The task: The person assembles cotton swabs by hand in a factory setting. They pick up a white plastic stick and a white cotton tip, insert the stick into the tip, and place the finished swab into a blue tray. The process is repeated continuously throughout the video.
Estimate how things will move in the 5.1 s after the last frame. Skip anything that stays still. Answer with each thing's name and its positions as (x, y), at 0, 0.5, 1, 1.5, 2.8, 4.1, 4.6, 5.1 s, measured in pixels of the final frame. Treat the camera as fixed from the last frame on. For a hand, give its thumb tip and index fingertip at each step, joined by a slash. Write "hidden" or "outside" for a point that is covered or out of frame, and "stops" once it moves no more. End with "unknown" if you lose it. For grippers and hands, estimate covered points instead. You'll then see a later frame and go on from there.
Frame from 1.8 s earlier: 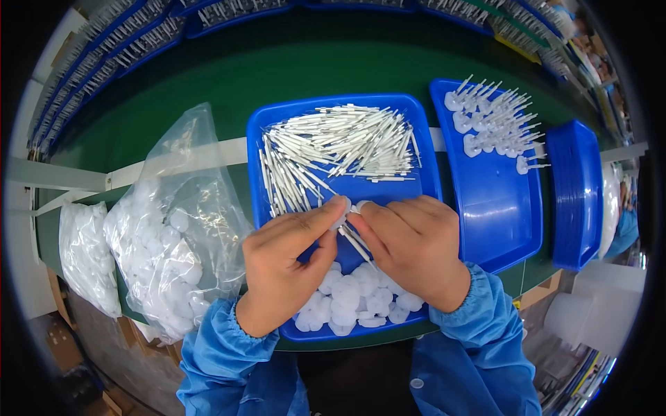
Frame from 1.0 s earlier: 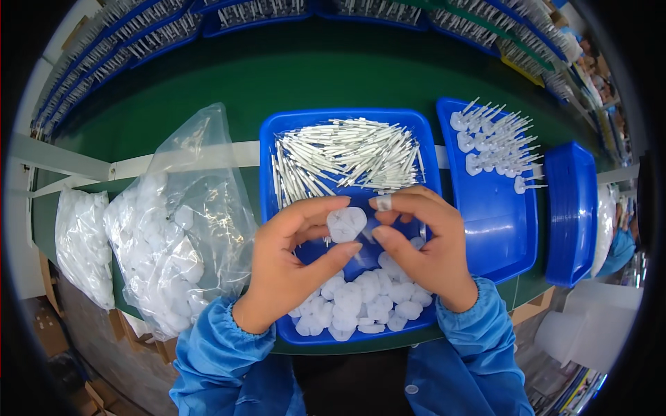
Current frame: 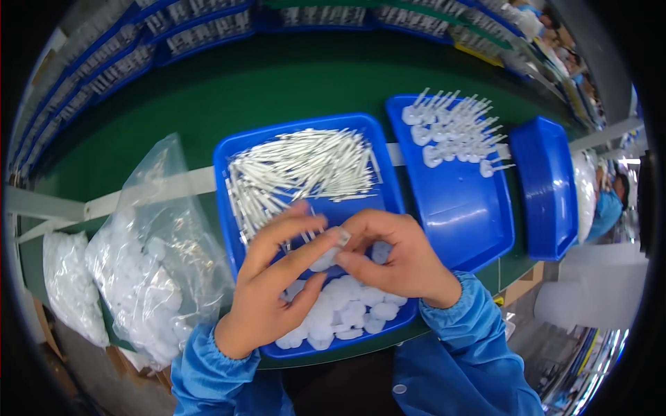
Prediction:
white plastic disc with pins: (326, 256) (335, 234) (337, 233) (334, 240) (487, 177) (489, 170) stops
white plastic disc: hidden hidden hidden hidden hidden (353, 224) (303, 207) (307, 209)
white metal-tipped stick: hidden hidden hidden hidden hidden (391, 202) (347, 225) (330, 217)
left hand: (312, 275)/(333, 231) (309, 254)/(330, 209) (325, 245)/(319, 233) (331, 253)/(328, 227) (274, 272)/(281, 254) (333, 237)/(364, 215) (303, 226)/(303, 183) (306, 223)/(311, 192)
right hand: (340, 256)/(340, 240) (357, 245)/(354, 226) (357, 240)/(356, 226) (346, 234)/(346, 228) (479, 200)/(484, 190) (397, 215)/(392, 201) (343, 230)/(342, 215) (336, 232)/(335, 220)

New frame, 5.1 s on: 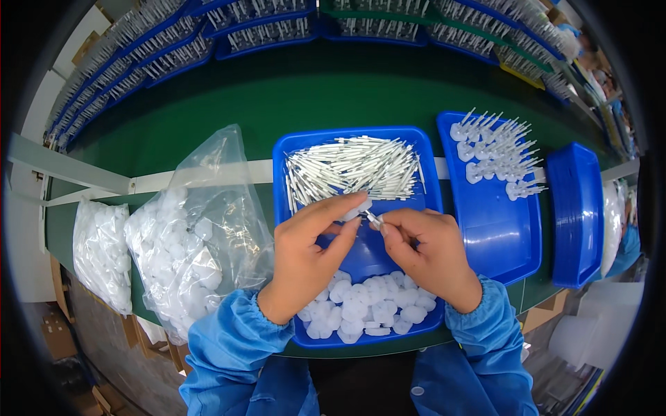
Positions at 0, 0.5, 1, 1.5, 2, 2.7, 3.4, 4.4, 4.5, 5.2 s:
white plastic disc: (356, 209) (354, 213) (363, 223) (358, 220) (373, 223) (381, 242) (319, 236) (357, 207) stops
white metal-tipped stick: (375, 219) (372, 221) (377, 223) (370, 216) hidden hidden (338, 264) (374, 245) stops
left hand: (353, 222)/(362, 194) (349, 223)/(358, 197) (355, 239)/(368, 205) (355, 234)/(363, 202) (373, 245)/(370, 204) (370, 254)/(392, 220) (320, 253)/(322, 225) (353, 221)/(359, 188) (353, 222)/(358, 189) (350, 226)/(359, 198)
right hand: (379, 233)/(379, 223) (376, 235)/(387, 228) (376, 234)/(376, 231) (381, 227)/(382, 215) (380, 236)/(389, 226) (391, 247)/(394, 223) (361, 244)/(357, 235) (387, 234)/(390, 216) stops

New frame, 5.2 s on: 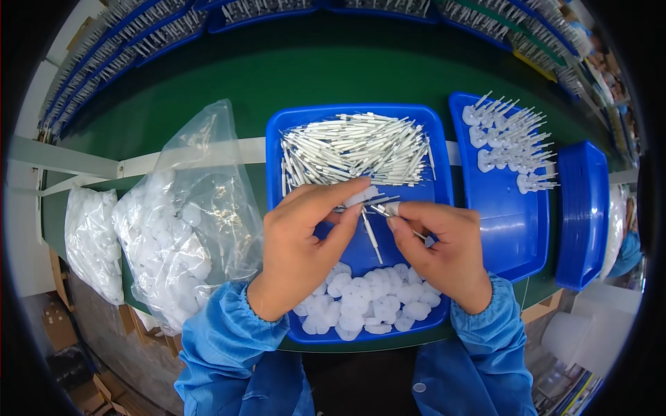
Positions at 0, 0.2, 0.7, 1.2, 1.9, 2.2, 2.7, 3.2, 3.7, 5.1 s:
white plastic disc: (360, 196) (363, 200) (366, 211) (368, 217) (380, 223) (384, 227) (389, 244) (309, 175) (359, 195) (362, 203)
white metal-tipped stick: (371, 236) (373, 237) (387, 244) (388, 242) hidden hidden hidden (324, 227) (356, 240) (371, 239)
white metal-tipped stick: (402, 224) (401, 221) (382, 211) (380, 212) hidden hidden hidden (338, 218) (371, 238) (374, 236)
white metal-tipped stick: hidden hidden hidden hidden hidden hidden hidden hidden (395, 213) (380, 209)
left hand: (350, 213)/(361, 183) (354, 210)/(369, 184) (355, 226)/(371, 197) (358, 232)/(370, 199) (370, 241)/(381, 208) (374, 240)/(389, 212) (378, 251)/(399, 219) (305, 184)/(314, 158) (341, 205)/(352, 168) (347, 218)/(365, 187)
right hand: (392, 223)/(395, 209) (393, 221)/(395, 207) (382, 222)/(387, 217) (381, 225)/(385, 215) (386, 235)/(396, 198) (389, 239)/(397, 203) (396, 238)/(400, 217) (362, 226)/(357, 216) (392, 220)/(394, 201) (376, 221)/(383, 217)

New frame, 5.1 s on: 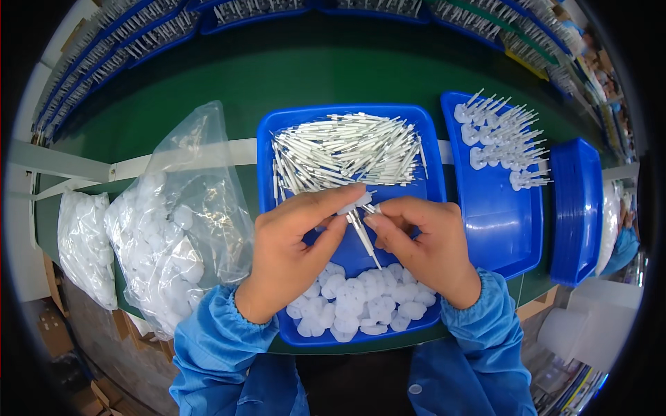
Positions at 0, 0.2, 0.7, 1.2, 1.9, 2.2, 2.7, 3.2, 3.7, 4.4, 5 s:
white plastic disc: (355, 203) (356, 209) (355, 214) (358, 211) (369, 224) (374, 228) (372, 239) (382, 241) (381, 241) (513, 188) (506, 177)
white metal-tipped stick: (364, 239) (373, 247) (371, 245) hidden hidden hidden (375, 208) hidden hidden hidden hidden
white metal-tipped stick: (367, 236) (376, 244) (375, 244) hidden hidden hidden (380, 209) hidden hidden hidden hidden
white metal-tipped stick: (373, 209) (371, 212) (369, 210) (395, 218) (393, 212) (392, 210) (391, 207) hidden hidden hidden hidden
left hand: (339, 218)/(357, 187) (342, 229)/(360, 193) (339, 232)/(357, 197) (359, 241)/(355, 193) (360, 242)/(376, 203) (362, 246)/(382, 204) (337, 245)/(368, 178) (361, 242)/(382, 219) (366, 236)/(367, 225) (343, 247)/(357, 232) (383, 256)/(389, 237)
right hand: (369, 221)/(376, 217) (364, 226)/(368, 225) (366, 222)/(374, 216) (374, 221)/(382, 202) (380, 236)/(386, 208) (385, 233)/(389, 213) (392, 249)/(389, 234) (399, 248)/(402, 233) (388, 242)/(391, 230) (503, 201)/(510, 190) (409, 200)/(410, 187)

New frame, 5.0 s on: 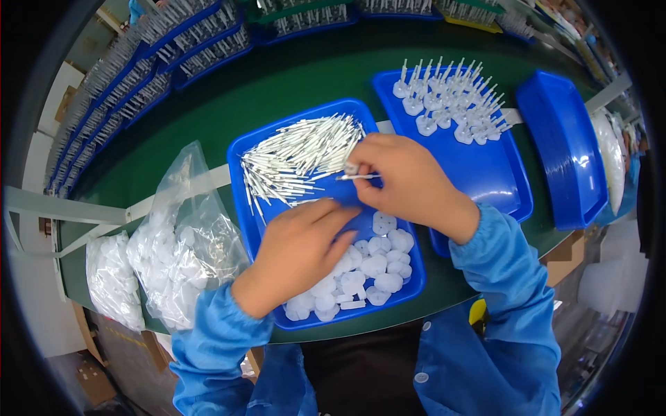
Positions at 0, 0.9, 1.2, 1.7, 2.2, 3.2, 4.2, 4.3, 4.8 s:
white plastic disc: hidden (305, 189) (300, 183) (313, 193) (311, 194) (327, 212) (338, 185) (344, 186) (344, 181)
white metal-tipped stick: (359, 177) (336, 199) (341, 197) (325, 192) (319, 191) hidden hidden hidden hidden
left hand: (349, 236)/(351, 218) (306, 209)/(288, 179) (298, 201)/(293, 171) (308, 209)/(310, 177) (310, 214)/(310, 179) (320, 227)/(316, 221) unknown
right hand: (361, 181)/(358, 169) (333, 208)/(330, 190) (337, 207)/(338, 191) (324, 208)/(331, 207) (324, 198)/(329, 189) (331, 209)/(331, 192) (350, 194)/(350, 173) (352, 194)/(352, 174) (351, 188)/(350, 169)

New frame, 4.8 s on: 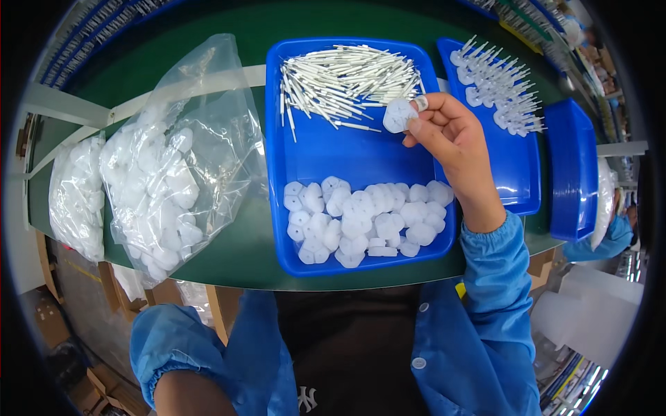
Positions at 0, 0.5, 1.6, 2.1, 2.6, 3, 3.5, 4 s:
white plastic disc: (400, 115) (411, 119) (439, 98) (458, 80) (455, 84) (423, 111) (390, 145) (339, 94)
right hand: (407, 125)/(408, 107) (418, 128)/(420, 110) (449, 102)/(441, 88) (471, 93)/(462, 80) (468, 99)/(460, 83) (433, 117)/(427, 100) (402, 158)/(410, 139) (399, 154)/(398, 135)

